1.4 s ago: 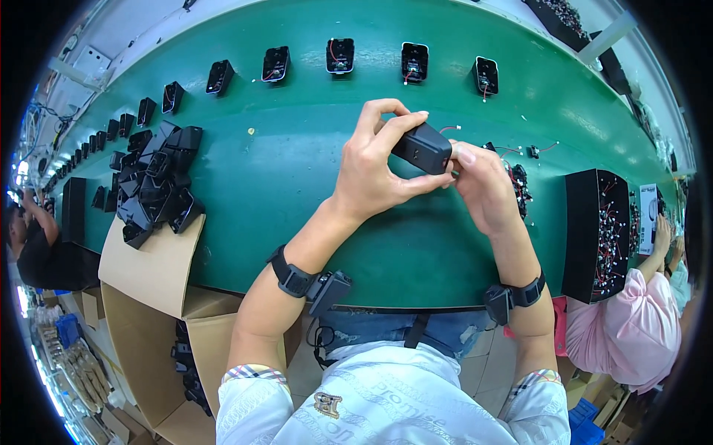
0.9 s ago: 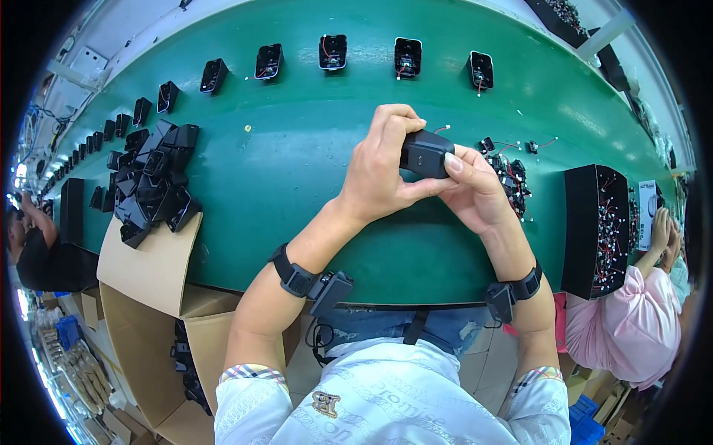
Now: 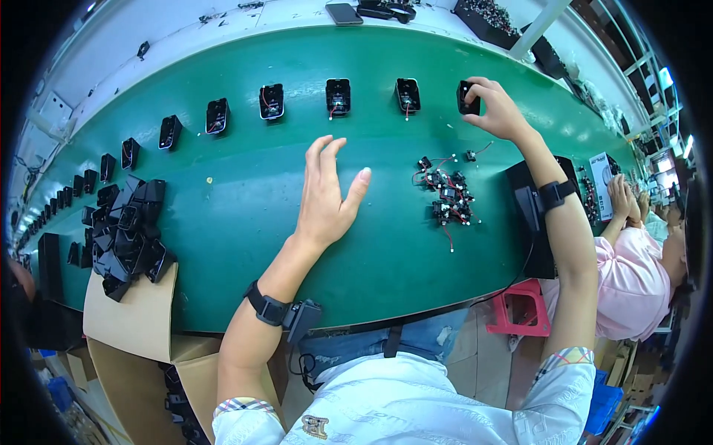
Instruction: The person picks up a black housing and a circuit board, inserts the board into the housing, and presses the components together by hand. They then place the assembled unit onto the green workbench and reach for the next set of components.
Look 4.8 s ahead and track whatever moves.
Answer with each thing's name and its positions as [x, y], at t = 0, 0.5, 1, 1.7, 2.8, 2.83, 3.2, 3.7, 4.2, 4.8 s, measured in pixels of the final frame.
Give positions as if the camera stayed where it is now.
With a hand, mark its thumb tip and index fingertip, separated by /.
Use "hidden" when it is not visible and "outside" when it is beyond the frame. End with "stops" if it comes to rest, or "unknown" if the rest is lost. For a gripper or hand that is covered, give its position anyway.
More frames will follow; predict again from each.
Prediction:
black plastic housing with wired board: [469, 98] [475, 100] [467, 101] [449, 104] stops
black plastic housing: [159, 265] [159, 265] [159, 265] [159, 265] [203, 243] [214, 237] [257, 249] [335, 267] [335, 269] [346, 244]
small circuit board with red wires: [470, 156] [470, 156] [470, 156] [470, 156] [470, 156] [470, 156] [470, 156] [470, 156] [470, 156] [450, 162]
left hand: [367, 175]/[340, 142] [363, 178]/[343, 148] [364, 179]/[345, 150] [365, 174]/[348, 148] [221, 247]/[195, 230] [232, 245]/[205, 227] [346, 241]/[317, 204] [349, 282]/[339, 239] [362, 278]/[341, 229] [365, 256]/[336, 206]
right hand: [467, 118]/[472, 102] [474, 121]/[467, 76] [473, 119]/[460, 82] [487, 135]/[502, 138] [454, 134]/[455, 135] [455, 133]/[456, 134] [456, 133]/[456, 133] [456, 136]/[457, 134] [453, 140]/[460, 146] [452, 143]/[454, 146]

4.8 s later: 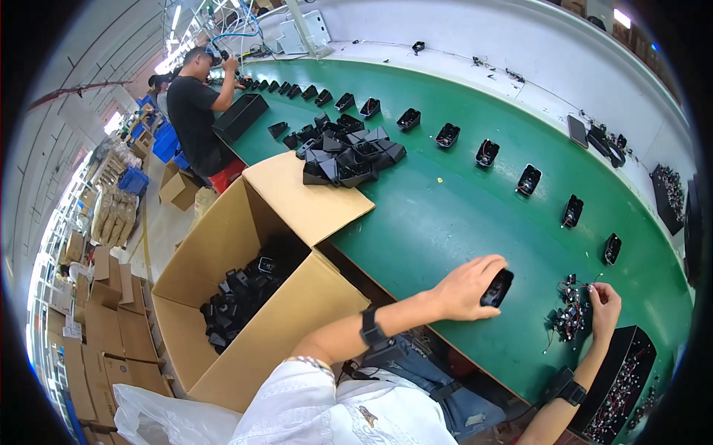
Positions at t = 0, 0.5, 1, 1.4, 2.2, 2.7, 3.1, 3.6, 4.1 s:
black plastic housing: [497, 288] [550, 259] [542, 249] [546, 252] [550, 257] [552, 261] [549, 267] [546, 267] [546, 262]
small circuit board with red wires: [587, 288] [592, 266] [558, 235] [565, 239] [575, 242] [568, 246] [563, 260] hidden hidden
left hand: [495, 310]/[508, 262] [545, 284]/[557, 237] [536, 277]/[545, 231] [541, 281]/[550, 233] [545, 292]/[552, 238] [544, 298]/[555, 242] [538, 300]/[561, 250] [546, 297]/[550, 247] [545, 285]/[553, 241]
right hand: [595, 287]/[595, 291] [597, 278]/[596, 279] [551, 268]/[555, 264] [552, 270]/[557, 267] [562, 274]/[564, 268] [554, 275]/[557, 272] [546, 283]/[549, 276] [554, 286]/[548, 286] [545, 282]/[548, 280]

